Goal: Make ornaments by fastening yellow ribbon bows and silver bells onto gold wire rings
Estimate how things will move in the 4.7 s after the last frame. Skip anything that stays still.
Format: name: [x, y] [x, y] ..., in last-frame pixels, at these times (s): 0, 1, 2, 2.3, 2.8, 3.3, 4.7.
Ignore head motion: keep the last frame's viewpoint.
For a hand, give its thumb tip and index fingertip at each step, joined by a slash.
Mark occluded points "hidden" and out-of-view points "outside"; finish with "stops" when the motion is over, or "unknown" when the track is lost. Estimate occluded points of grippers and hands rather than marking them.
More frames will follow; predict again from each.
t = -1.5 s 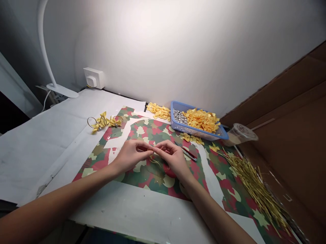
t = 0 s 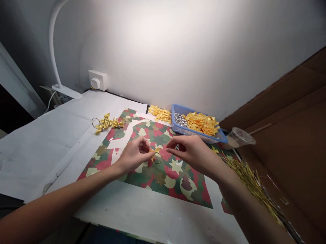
needle with yellow thread: [164, 150] [159, 149] [157, 147] hidden hidden hidden hidden
right hand: [166, 150]/[169, 154] [161, 147]/[164, 152] [164, 146]/[161, 151] [164, 149]/[162, 155] [161, 161]/[162, 168] [167, 158]/[170, 164] [164, 155]/[160, 156]

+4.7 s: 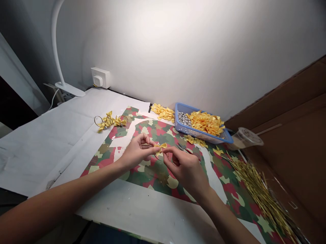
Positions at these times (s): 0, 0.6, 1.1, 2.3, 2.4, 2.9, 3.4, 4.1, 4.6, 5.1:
yellow bow with bell on gold wire ring: [161, 148] [160, 148] [161, 152] [163, 155] [163, 155] [165, 155] [165, 156] [164, 157] stops
needle with yellow thread: hidden hidden [167, 156] [171, 161] [171, 161] [169, 155] [169, 152] [167, 151] [172, 150] [177, 145]
left hand: [162, 147]/[147, 145] [161, 148]/[148, 146] [163, 150]/[149, 147] [167, 153]/[155, 149] [167, 153]/[155, 149] [166, 154]/[154, 149] [166, 156]/[154, 149] [165, 157]/[154, 150] stops
right hand: [167, 154]/[163, 155] [163, 156]/[160, 161] [166, 146]/[165, 149] [168, 151]/[169, 156] [168, 150]/[169, 156] [172, 148]/[173, 151] [176, 146]/[175, 149] [176, 146]/[176, 149] [181, 144]/[182, 146] [192, 140]/[194, 141]

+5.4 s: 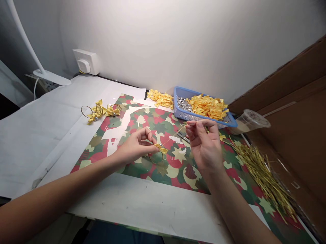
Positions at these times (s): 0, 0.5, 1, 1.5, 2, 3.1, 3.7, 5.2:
yellow bow with bell on gold wire ring: [160, 151] [160, 152] [160, 153] [160, 153] [160, 154] [160, 155] [161, 156] [160, 161]
needle with yellow thread: [177, 131] [184, 131] [187, 132] [188, 132] [189, 132] [193, 134] [194, 134] [175, 147]
left hand: [160, 150]/[149, 142] [160, 152]/[149, 143] [160, 152]/[149, 144] [161, 153]/[151, 144] [161, 154]/[152, 145] [160, 155]/[152, 145] [159, 156]/[151, 147] [163, 160]/[158, 151]
right hand: [199, 122]/[200, 124] [212, 116]/[215, 121] [220, 114]/[221, 120] [223, 113]/[225, 119] [225, 113]/[228, 118] [230, 118]/[235, 121] [229, 119]/[232, 122] [170, 162]/[165, 164]

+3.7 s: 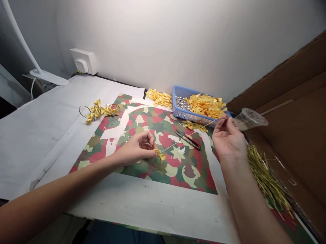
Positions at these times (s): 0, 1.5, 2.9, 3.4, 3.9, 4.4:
needle with yellow thread: [192, 134] [173, 146] stops
left hand: [158, 156]/[150, 146] [162, 160]/[157, 150] [161, 159]/[158, 151] [161, 159]/[158, 151] [153, 152]/[157, 154] [158, 164]/[153, 160]
right hand: [226, 118]/[230, 121] [168, 162]/[164, 164] [168, 161]/[164, 163] stops

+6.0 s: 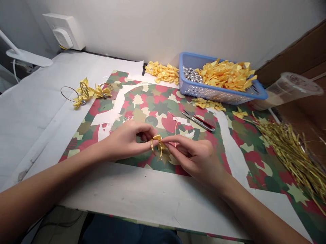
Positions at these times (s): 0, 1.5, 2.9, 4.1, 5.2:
yellow bow with bell on gold wire ring: [157, 144] [161, 145] [166, 138] [168, 138] [164, 137]
needle with yellow thread: [176, 130] [174, 135] [184, 121] [188, 120] [187, 120]
left hand: [157, 142]/[156, 146] [155, 135]/[152, 142] [159, 130]/[158, 138] [161, 131]/[162, 140] [160, 132]/[161, 138]
right hand: [168, 145]/[162, 145] [168, 144]/[170, 131] [174, 135]/[175, 134] [170, 133]/[169, 137] [168, 135]/[163, 138]

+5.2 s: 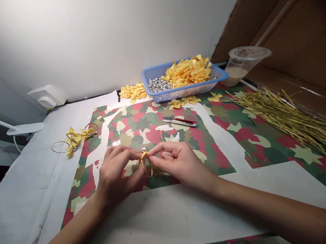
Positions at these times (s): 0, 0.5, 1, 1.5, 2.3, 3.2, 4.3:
yellow bow with bell on gold wire ring: [146, 161] [146, 161] [145, 161] [145, 161] [144, 164] [147, 163] [139, 166]
left hand: [142, 157]/[142, 163] [145, 160]/[142, 164] [143, 158]/[141, 163] [142, 159]/[141, 164] [141, 160]/[140, 165] [141, 167]/[146, 147] [142, 163]/[133, 158]

